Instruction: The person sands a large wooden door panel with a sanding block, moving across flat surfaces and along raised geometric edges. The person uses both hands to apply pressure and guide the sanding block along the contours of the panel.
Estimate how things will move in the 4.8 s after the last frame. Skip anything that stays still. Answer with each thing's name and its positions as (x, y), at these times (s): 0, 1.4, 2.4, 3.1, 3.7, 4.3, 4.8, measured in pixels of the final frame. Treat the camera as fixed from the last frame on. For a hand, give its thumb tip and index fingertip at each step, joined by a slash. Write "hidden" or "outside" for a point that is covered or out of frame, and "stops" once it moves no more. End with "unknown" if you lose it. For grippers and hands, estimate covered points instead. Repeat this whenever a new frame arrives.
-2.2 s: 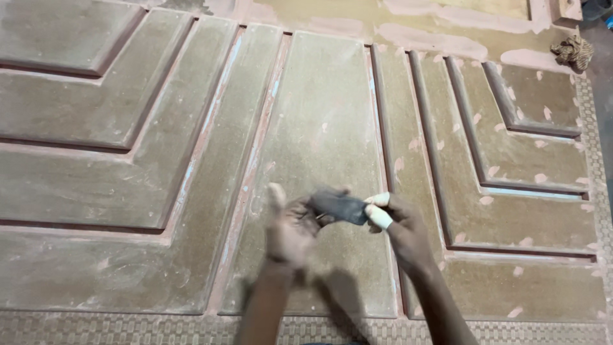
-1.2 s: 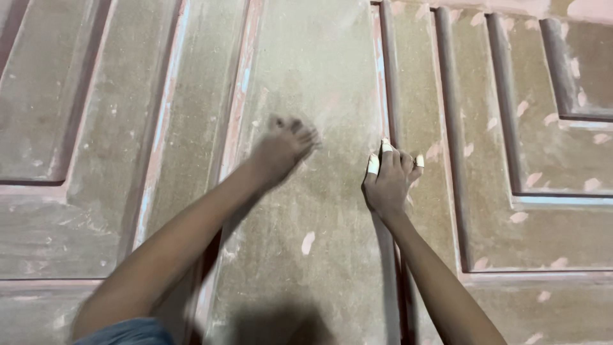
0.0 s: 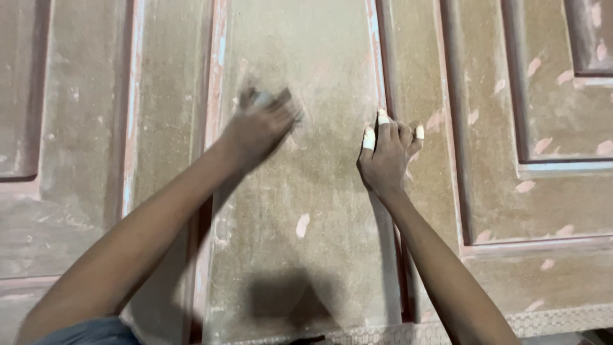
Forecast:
small gray-blue sanding pad: (273, 105) (285, 238) (287, 258) (291, 259) (297, 219) (296, 241) (284, 235)
left hand: (284, 120)/(300, 111) (281, 253)/(309, 231) (312, 261)/(302, 233) (313, 264)/(304, 237) (316, 232)/(307, 207) (304, 250)/(307, 222) (307, 242)/(299, 216)
right hand: (369, 131)/(380, 114) (369, 143)/(376, 132) (355, 204)/(376, 180) stops

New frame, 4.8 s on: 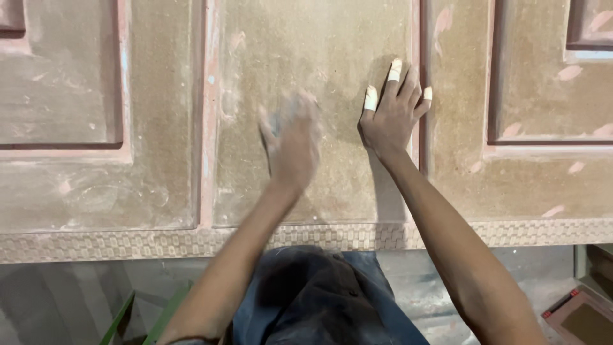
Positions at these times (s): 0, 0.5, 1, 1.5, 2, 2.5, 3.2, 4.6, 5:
small gray-blue sanding pad: (290, 115) (290, 136) (304, 111) (299, 133) (303, 116) (298, 136) (300, 118) (310, 210) (335, 210)
left hand: (314, 125)/(308, 95) (320, 148)/(306, 116) (339, 128)/(320, 94) (327, 145)/(314, 112) (326, 133)/(314, 102) (322, 142)/(311, 108) (320, 134)/(314, 98) (330, 236)/(331, 205) (354, 220)/(358, 193)
right hand: (372, 91)/(400, 64) (372, 89)/(402, 62) (371, 94)/(398, 68) (370, 90)/(398, 64) (372, 95)/(399, 69) (371, 92)/(400, 65) (371, 93)/(398, 67) (367, 102)/(388, 85) (411, 212)/(427, 196)

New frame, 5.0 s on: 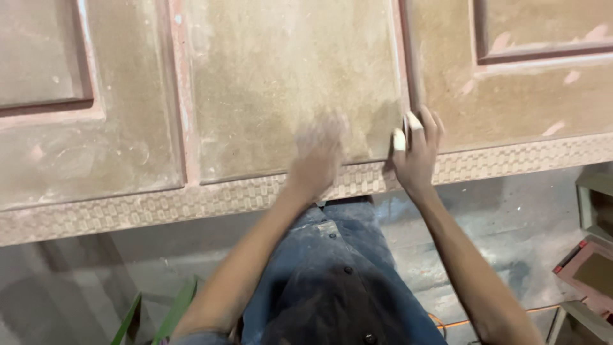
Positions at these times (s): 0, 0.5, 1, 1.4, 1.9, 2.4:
small gray-blue sanding pad: (321, 136) (359, 138) (362, 148) (299, 102) (347, 61) outside
left hand: (342, 147)/(341, 112) (383, 166)/(379, 135) (371, 167)/(373, 132) (334, 125)/(305, 92) (370, 92)/(360, 51) (399, 19)/outside
right hand: (400, 132)/(413, 110) (466, 100)/(507, 98) (464, 99)/(502, 95) (464, 101)/(500, 97) (463, 104)/(501, 101) (469, 100)/(504, 98)

